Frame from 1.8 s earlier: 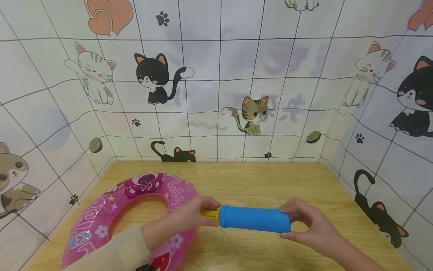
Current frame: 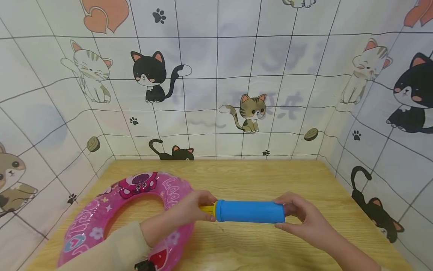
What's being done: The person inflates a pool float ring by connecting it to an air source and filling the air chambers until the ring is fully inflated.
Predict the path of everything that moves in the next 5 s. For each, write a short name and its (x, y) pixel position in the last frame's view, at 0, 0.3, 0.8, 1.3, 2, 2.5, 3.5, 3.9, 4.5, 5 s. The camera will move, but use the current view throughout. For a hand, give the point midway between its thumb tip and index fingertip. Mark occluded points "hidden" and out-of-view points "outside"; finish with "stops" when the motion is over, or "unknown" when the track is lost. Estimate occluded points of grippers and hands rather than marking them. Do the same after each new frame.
pink inflatable pool ring: (129, 223) (126, 222) (122, 219) (119, 221) (131, 221) (126, 219) (129, 222) (129, 219) (118, 220) (115, 221)
blue hand pump with yellow nozzle: (244, 212) (249, 212) (280, 212) (273, 215) (248, 215) (280, 215) (258, 215) (246, 213) (275, 215) (283, 215)
left hand: (220, 211) (216, 209) (211, 205) (209, 209) (220, 213) (215, 209) (220, 212) (219, 209) (209, 209) (206, 211)
right hand: (277, 214) (285, 215) (324, 218) (315, 220) (284, 222) (324, 221) (295, 219) (283, 220) (320, 223) (327, 222)

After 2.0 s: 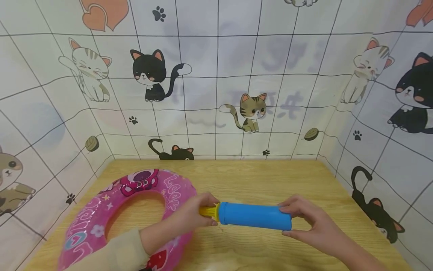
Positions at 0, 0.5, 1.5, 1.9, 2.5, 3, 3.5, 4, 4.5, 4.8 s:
pink inflatable pool ring: (131, 221) (126, 219) (128, 222) (128, 220) (118, 221) (114, 222) (125, 223) (132, 222) (125, 220) (123, 219)
blue hand pump with yellow nozzle: (248, 215) (281, 215) (259, 215) (246, 213) (276, 215) (284, 216) (254, 217) (261, 220) (291, 218) (292, 214)
left hand: (221, 213) (215, 209) (221, 212) (220, 210) (209, 209) (206, 211) (219, 214) (224, 215) (215, 209) (211, 205)
right hand: (285, 222) (325, 222) (296, 220) (284, 221) (322, 224) (328, 223) (292, 222) (302, 228) (337, 224) (337, 222)

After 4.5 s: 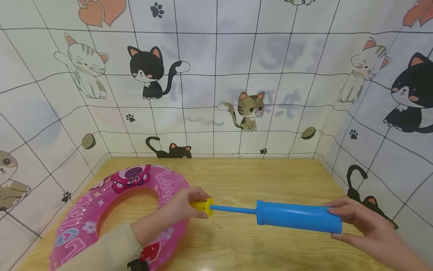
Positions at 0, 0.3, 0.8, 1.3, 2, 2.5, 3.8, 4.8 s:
pink inflatable pool ring: (122, 218) (121, 218) (130, 214) (142, 210) (134, 211) (129, 210) (128, 214) (131, 215)
blue hand pump with yellow nozzle: (288, 215) (289, 212) (257, 203) (250, 186) (280, 190) (281, 192) (273, 199) (256, 200)
left hand: (213, 207) (209, 203) (219, 199) (227, 186) (218, 186) (217, 187) (216, 193) (221, 197)
right hand: (332, 221) (333, 219) (292, 207) (284, 190) (318, 192) (317, 194) (309, 203) (289, 204)

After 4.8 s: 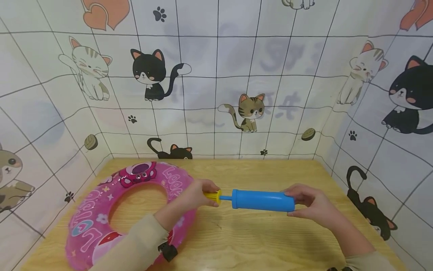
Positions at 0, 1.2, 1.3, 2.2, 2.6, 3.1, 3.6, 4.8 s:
blue hand pump with yellow nozzle: (256, 200) (278, 204) (281, 204) (261, 203) (250, 204) stops
left hand: (222, 197) (219, 197) (217, 196) (225, 199) (227, 201) (228, 201) (229, 201) (205, 203)
right hand: (289, 204) (318, 208) (323, 209) (294, 208) (282, 209) (283, 208) (286, 207) (285, 206)

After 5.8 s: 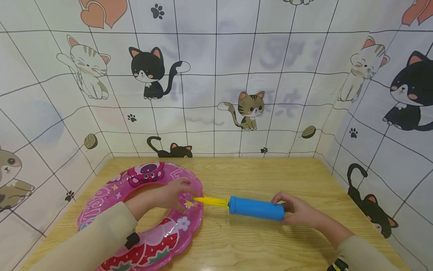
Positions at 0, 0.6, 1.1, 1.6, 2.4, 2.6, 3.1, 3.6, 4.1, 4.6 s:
pink inflatable pool ring: (141, 215) (141, 214) (141, 214) (141, 216) (142, 216) (142, 215) (144, 214) (147, 209) (149, 208) (150, 206)
right hand: (278, 214) (276, 221) (264, 214) (234, 207) (226, 218) (226, 218) (226, 217) (227, 217) (228, 219) (230, 219)

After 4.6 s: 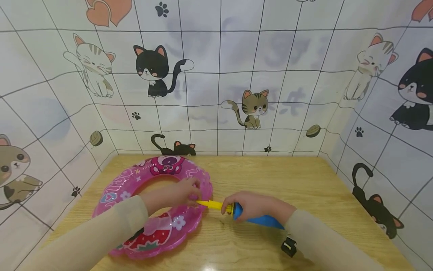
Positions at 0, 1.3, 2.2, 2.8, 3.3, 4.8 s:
pink inflatable pool ring: (154, 203) (146, 198) stops
blue hand pump with yellow nozzle: (252, 215) (279, 207) (291, 202) (299, 206) (300, 206) (299, 203)
left hand: (199, 205) (190, 206) (189, 206) (189, 207) (190, 205) (189, 203)
right hand: (233, 217) (261, 198) (278, 193) (288, 196) (292, 192) (227, 201)

